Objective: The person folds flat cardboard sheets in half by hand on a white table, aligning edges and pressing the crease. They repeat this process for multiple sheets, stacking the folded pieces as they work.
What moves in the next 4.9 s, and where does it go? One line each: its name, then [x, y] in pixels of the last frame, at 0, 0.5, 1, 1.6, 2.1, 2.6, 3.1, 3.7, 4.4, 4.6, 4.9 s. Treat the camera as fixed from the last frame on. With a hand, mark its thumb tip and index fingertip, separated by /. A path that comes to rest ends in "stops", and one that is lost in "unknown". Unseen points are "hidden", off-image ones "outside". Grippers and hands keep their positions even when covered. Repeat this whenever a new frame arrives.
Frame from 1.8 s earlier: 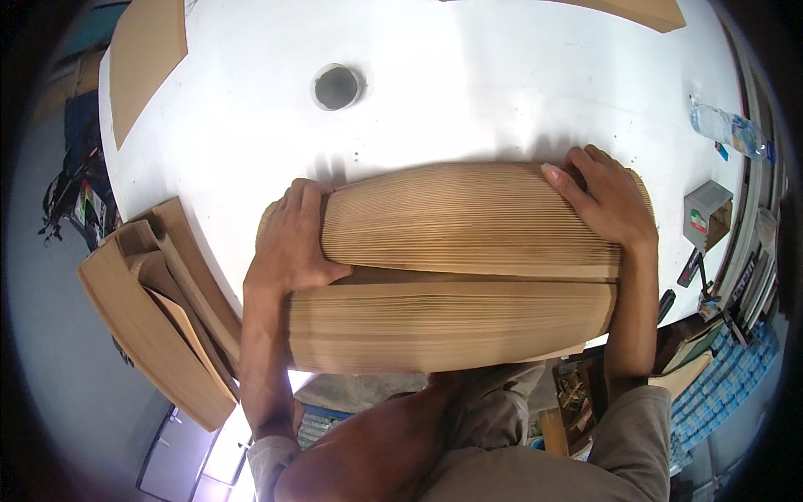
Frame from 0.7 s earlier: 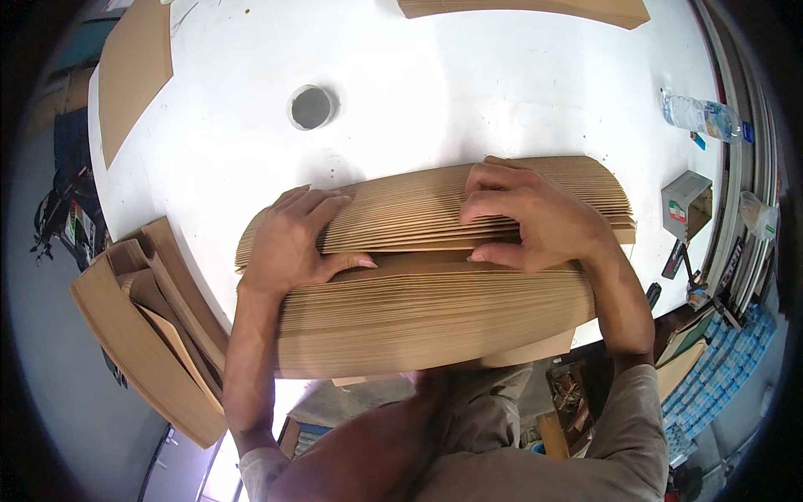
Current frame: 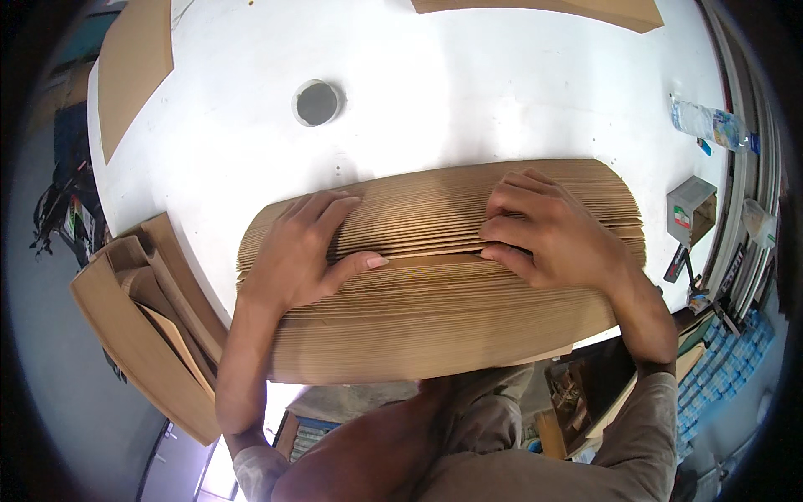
stack of brown printed cardboard sheets: [437, 270] [461, 258] [502, 237] [487, 244] [470, 251] [496, 249] [462, 270] [441, 270] [444, 270] [437, 268] [448, 263]
left hand: [382, 262]/[351, 202] [391, 280]/[357, 213] [405, 309]/[388, 239] [354, 312]/[322, 226] [361, 319]/[315, 225] [368, 291]/[349, 214] [347, 285]/[315, 230] [361, 247]/[341, 193] [365, 229]/[348, 191] [371, 223]/[351, 183] [402, 205]/[371, 181]
right hand: [492, 254]/[497, 241] [541, 263]/[554, 245] [478, 318]/[515, 234] [466, 300]/[481, 230] [454, 308]/[481, 235] [473, 269]/[483, 216] [505, 255]/[514, 207] [510, 228]/[521, 176] [493, 201]/[524, 173] [489, 195]/[510, 165] [445, 174]/[474, 179]

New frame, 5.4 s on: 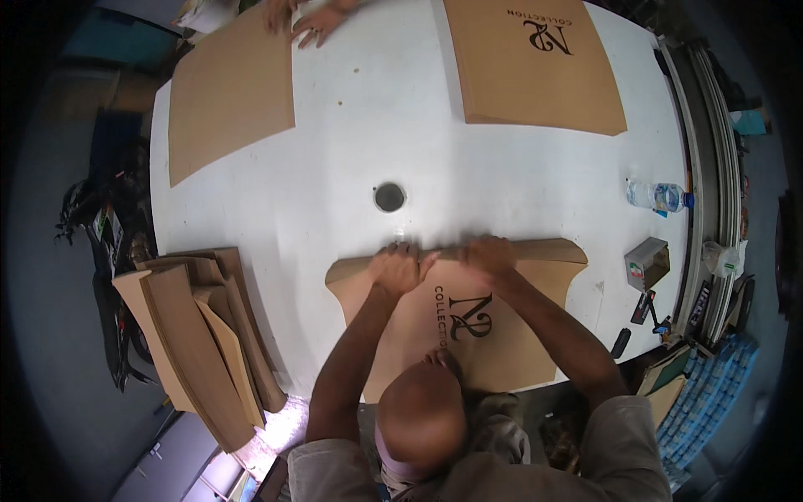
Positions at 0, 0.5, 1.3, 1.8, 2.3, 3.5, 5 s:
left hand: [433, 255]/[414, 247] [423, 244]/[407, 252] [429, 246]/[415, 250] [432, 250]/[418, 255] [385, 248]/[373, 244] [431, 235]/[422, 235] [408, 241]/[398, 244]
right hand: [461, 254]/[469, 251] [485, 237]/[501, 238] [515, 232]/[528, 235] [450, 238]/[457, 236] [454, 237]/[465, 238] [455, 239]/[467, 237] [466, 243]/[473, 238]

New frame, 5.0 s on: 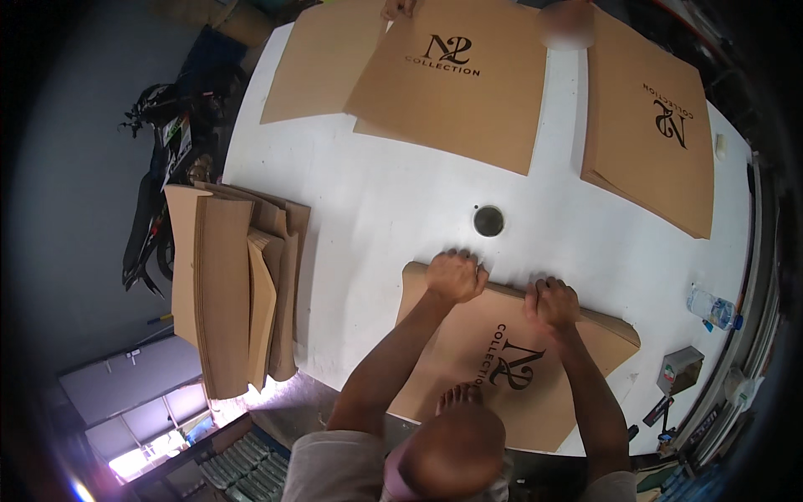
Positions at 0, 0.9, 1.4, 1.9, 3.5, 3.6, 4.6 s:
left hand: [480, 270]/[467, 270] [458, 269]/[441, 266] [512, 283]/[499, 280] [513, 279]/[501, 279] [455, 272]/[445, 270] [457, 270]/[445, 268] [483, 268]/[466, 266]
right hand: [531, 292]/[538, 290] [530, 288]/[536, 288] [529, 290]/[530, 285] [571, 300]/[581, 303] [553, 296]/[560, 302] [552, 295]/[560, 301] [550, 291]/[557, 293]

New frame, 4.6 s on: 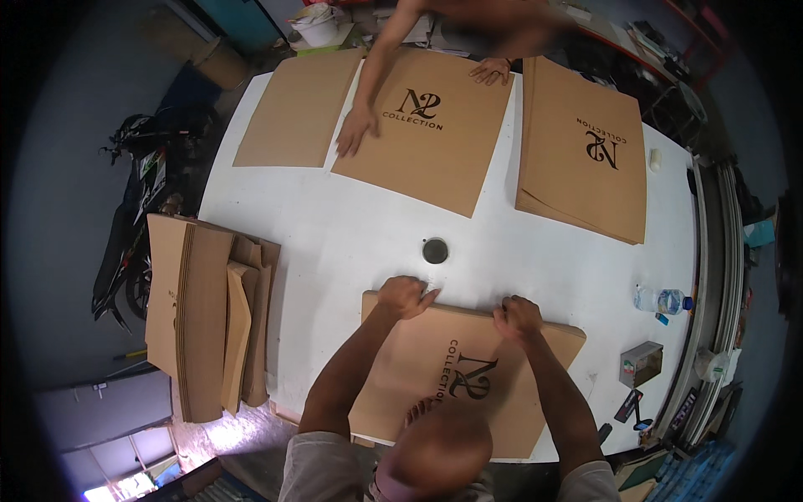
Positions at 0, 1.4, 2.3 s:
left hand: [433, 291]/[418, 291] [373, 406]/[374, 397] [391, 412]/[385, 385]
right hand: [498, 306]/[506, 308] [491, 297]/[498, 295] [477, 419]/[490, 397]

